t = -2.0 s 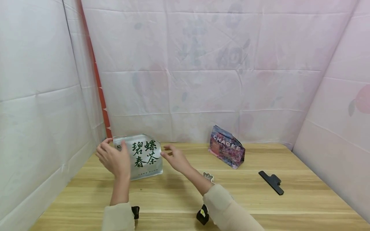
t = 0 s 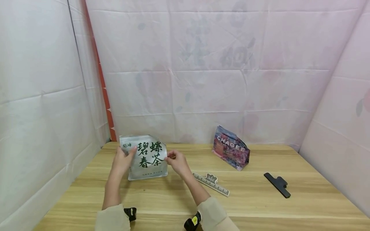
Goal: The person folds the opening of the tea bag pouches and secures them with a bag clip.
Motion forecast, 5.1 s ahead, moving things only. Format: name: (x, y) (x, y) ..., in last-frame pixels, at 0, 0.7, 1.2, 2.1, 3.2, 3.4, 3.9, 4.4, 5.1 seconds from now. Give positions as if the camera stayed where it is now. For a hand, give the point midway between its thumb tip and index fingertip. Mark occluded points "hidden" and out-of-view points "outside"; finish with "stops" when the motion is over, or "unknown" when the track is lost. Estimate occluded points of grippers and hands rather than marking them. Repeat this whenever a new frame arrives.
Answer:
white tea pouch with green Chinese characters: (145, 157) (148, 157) (151, 157) (158, 156) stops
left hand: (131, 147) (137, 150) (140, 151) (147, 151) (150, 151) (149, 150) (144, 141) (157, 135) (175, 136)
right hand: (170, 159) (174, 160) (177, 160) (184, 160) (187, 160) (189, 159) (192, 151) (191, 142) (181, 142)

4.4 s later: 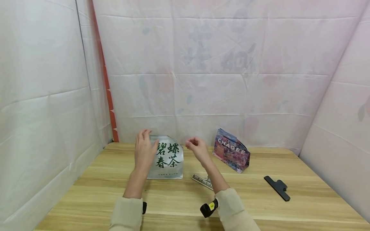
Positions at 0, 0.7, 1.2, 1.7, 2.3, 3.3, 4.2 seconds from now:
left hand: (159, 136) (176, 137) (176, 141) stops
right hand: (192, 143) (183, 143) (181, 146) (179, 148) stops

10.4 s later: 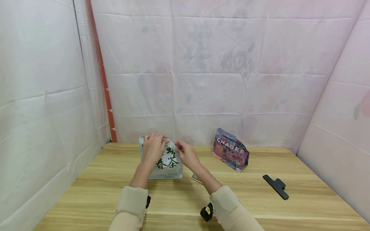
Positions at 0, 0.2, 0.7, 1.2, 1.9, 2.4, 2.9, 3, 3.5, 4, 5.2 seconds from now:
piano-key patterned bag clip: (199, 180) (199, 180) (199, 180) (199, 180) (199, 180) (199, 180) (199, 180) (199, 180) (199, 180) (199, 180) (206, 179)
right hand: (179, 150) (179, 150) (179, 148) (178, 147) (181, 151) (181, 151) (182, 151) (181, 151) (189, 153) (203, 167) (214, 178)

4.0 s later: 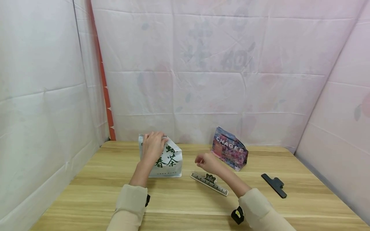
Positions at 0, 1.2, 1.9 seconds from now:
piano-key patterned bag clip: (209, 183) (210, 180) (206, 168)
right hand: (202, 166) (213, 177) (213, 164)

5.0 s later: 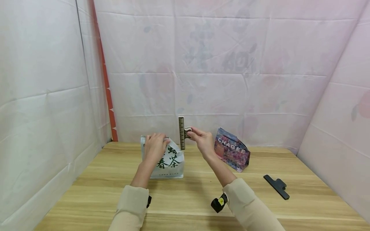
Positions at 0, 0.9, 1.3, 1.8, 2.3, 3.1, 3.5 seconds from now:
piano-key patterned bag clip: (183, 133) (176, 139) (174, 140) (174, 139) (170, 142) stops
left hand: (174, 140) (174, 141) (175, 142) (158, 140) (158, 141) (158, 140) (157, 135)
right hand: (194, 130) (186, 136) (184, 136) (183, 135) (177, 138) (178, 137) (190, 135)

